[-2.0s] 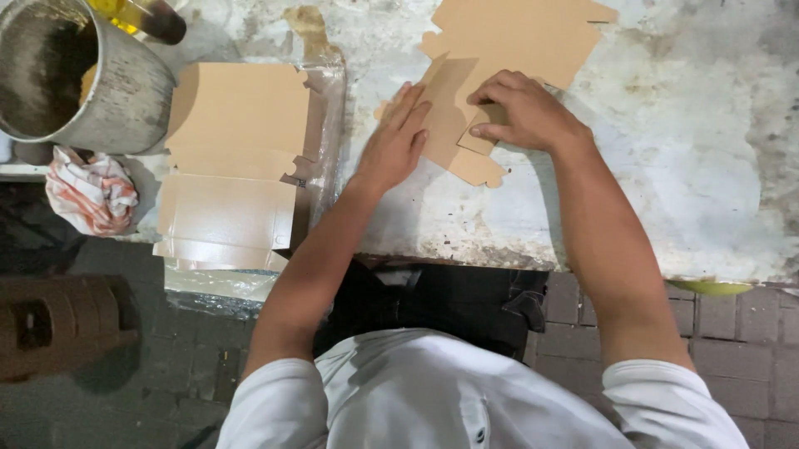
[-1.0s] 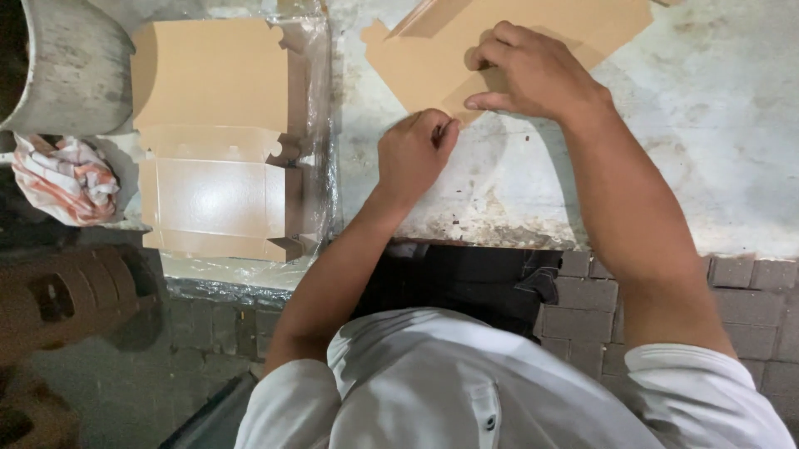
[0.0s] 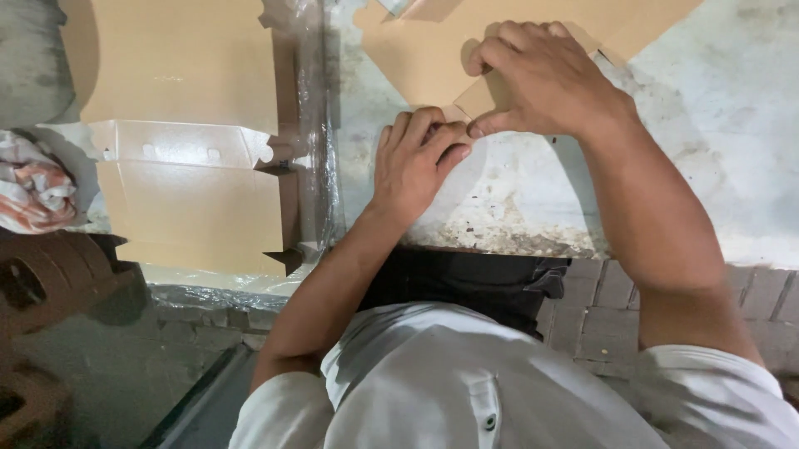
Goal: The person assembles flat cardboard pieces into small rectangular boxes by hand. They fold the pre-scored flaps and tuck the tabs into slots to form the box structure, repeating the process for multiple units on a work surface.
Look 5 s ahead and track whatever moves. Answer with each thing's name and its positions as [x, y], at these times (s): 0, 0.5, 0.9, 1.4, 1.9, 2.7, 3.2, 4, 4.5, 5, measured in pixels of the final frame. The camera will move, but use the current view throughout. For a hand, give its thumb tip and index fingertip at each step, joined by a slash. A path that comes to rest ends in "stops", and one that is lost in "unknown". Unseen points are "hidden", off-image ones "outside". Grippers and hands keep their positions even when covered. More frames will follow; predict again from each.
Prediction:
brown cardboard box blank: [487, 19] outside outside [533, 5] [527, 2] outside outside outside [547, 35] outside
left hand: [466, 149]/[459, 135] [375, 45]/[334, 12] [383, 32]/[359, 0] [358, 68]/[380, 78] [390, 77]/[390, 68] [422, 76]/[429, 57] [426, 90]/[436, 46] [527, 89]/[532, 69] [443, 81]/[481, 54] [526, 127]/[487, 48]
right hand: [476, 138]/[481, 71] [479, 137]/[485, 82] [478, 141]/[484, 89] [477, 144]/[478, 87] [478, 147]/[479, 87] [542, 92]/[537, 24] [533, 39]/[555, 45] [560, 54]/[569, 19] outside [593, 48]/[595, 9]

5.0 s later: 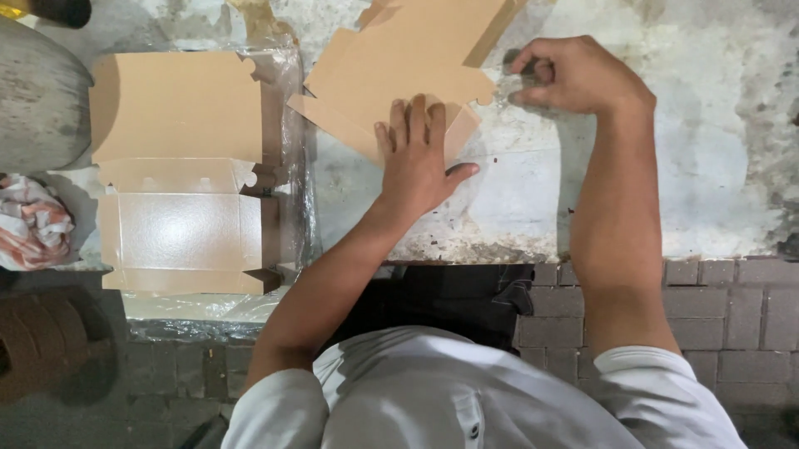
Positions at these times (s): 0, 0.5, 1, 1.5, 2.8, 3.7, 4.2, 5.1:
brown cardboard box blank: [409, 60] [461, 32] [463, 35] [432, 88] [459, 35] [462, 42] [458, 42] [484, 49]
left hand: [477, 165]/[437, 105] [468, 129]/[449, 76] [478, 117]/[474, 81] [457, 191]/[451, 156] [434, 130]/[421, 102] [414, 149]/[403, 113] [413, 143]/[411, 97] [426, 117]/[403, 59]
right hand: [517, 100]/[514, 74] [496, 113]/[488, 80] [535, 87]/[518, 80] [518, 84]/[518, 80] [456, 99]/[470, 98] [490, 100]/[465, 75] [451, 95]/[463, 97] [451, 119]/[468, 104]

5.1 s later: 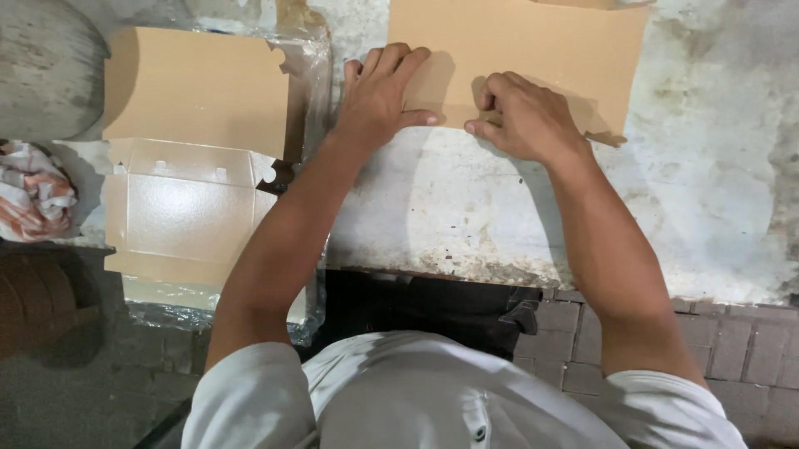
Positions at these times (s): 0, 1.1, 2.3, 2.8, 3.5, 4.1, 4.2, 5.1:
brown cardboard box blank: [514, 56] [541, 29] [533, 39] [530, 26] [538, 40] [541, 47] [539, 44] [539, 60]
left hand: [445, 121]/[427, 56] [398, 113]/[409, 102] [424, 109]/[432, 76] [422, 110]/[411, 76] [413, 54]/[396, 13] [417, 76]/[419, 40] [413, 73]/[417, 39] [425, 35]/[390, 25]
right hand: [470, 127]/[491, 112] [510, 93]/[531, 105] [517, 99]/[529, 109] [503, 106]/[498, 70] [487, 149]/[475, 136] [487, 146]/[475, 134] [486, 145]/[476, 133] [482, 147]/[474, 150]

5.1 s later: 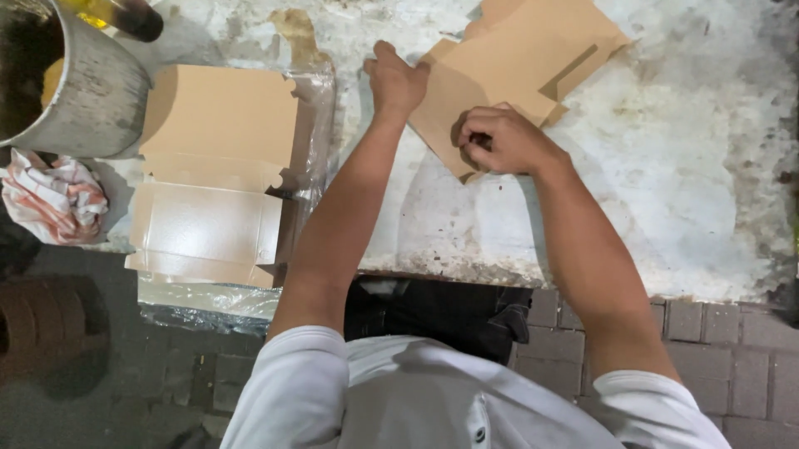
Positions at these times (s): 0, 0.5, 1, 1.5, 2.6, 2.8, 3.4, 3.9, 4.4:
brown cardboard box blank: [518, 75] [505, 82] [512, 78] [512, 71] [417, 57] [418, 59] [453, 42] [424, 30] [431, 41]
left hand: [422, 61]/[394, 55] [416, 85]/[404, 76] [426, 108]/[430, 80] [435, 99]/[431, 86] [479, 87]/[482, 86] [455, 102]/[482, 85] [362, 76]/[390, 58] [473, 129]/[467, 103] [458, 71]/[462, 74]
right hand: [472, 146]/[465, 149] [469, 158]/[459, 163] [469, 156]/[461, 161] [490, 114]/[482, 116] [623, 27]/[617, 34] [616, 26]/[607, 24] [585, 40]/[580, 31] [497, 83]/[481, 69] [493, 117]/[469, 96]

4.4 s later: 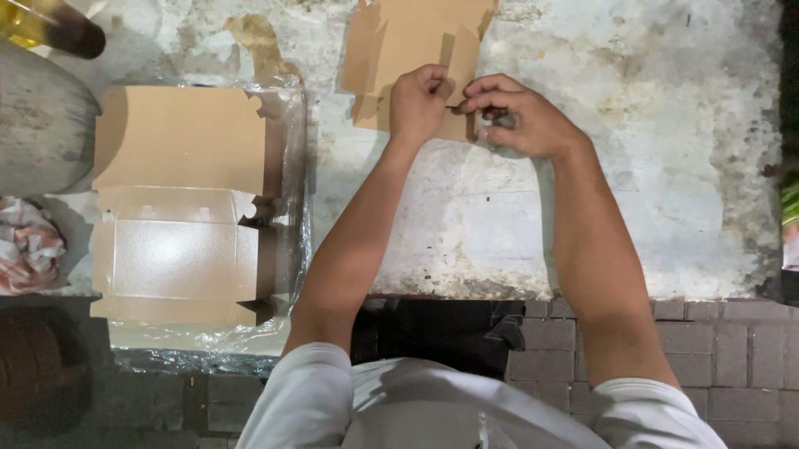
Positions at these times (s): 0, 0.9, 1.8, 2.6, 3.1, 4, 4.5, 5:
brown cardboard box blank: [418, 52] [409, 56] [394, 58] [394, 57] [373, 76] [379, 62] [356, 75] [358, 58]
left hand: [448, 82]/[452, 84] [446, 114]/[443, 126] [448, 124]/[448, 114] [451, 114]/[449, 133] [454, 123]/[450, 111] [451, 121]/[436, 148] [455, 127]/[454, 111] [453, 123]/[431, 153]
right hand: [488, 130]/[463, 111] [459, 121]/[472, 116] [461, 119]/[487, 108] [461, 118]/[485, 104] [474, 113]/[494, 107] [482, 103]/[486, 102] [477, 102]/[483, 104] [473, 104]/[480, 105]

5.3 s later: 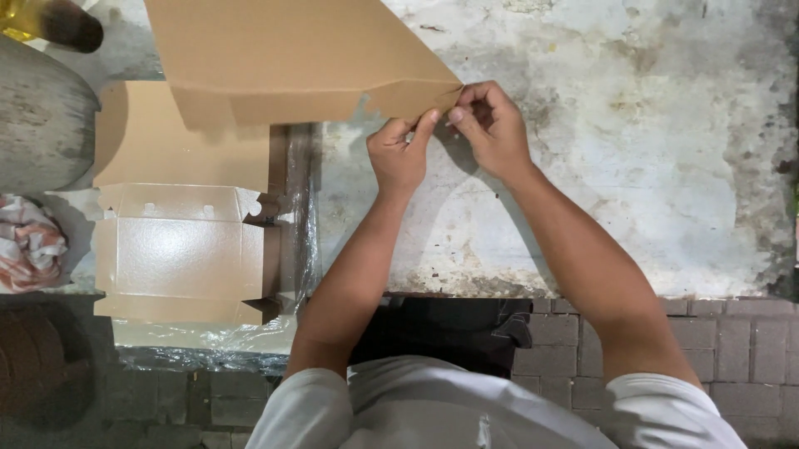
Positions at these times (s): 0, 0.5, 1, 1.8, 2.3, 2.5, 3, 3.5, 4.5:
brown cardboard box blank: [306, 60] [345, 90] [435, 34] [467, 52] [478, 60] [403, 67] [424, 75] [391, 63] [405, 41]
left hand: [432, 117]/[428, 130] [445, 111]/[444, 125] [396, 115]/[356, 97] [466, 139]/[452, 108] [505, 166]/[487, 174] [476, 155]/[486, 159] [488, 177]/[483, 176] [425, 131]/[404, 93] [470, 75]/[457, 93]
right hand: [454, 110]/[462, 107] [452, 106]/[450, 111] [496, 79]/[503, 90] [538, 73]/[499, 55] [566, 65]/[529, 42] [550, 69]/[472, 67] [541, 65]/[511, 65] [481, 136]/[475, 89] [501, 95]/[501, 98]

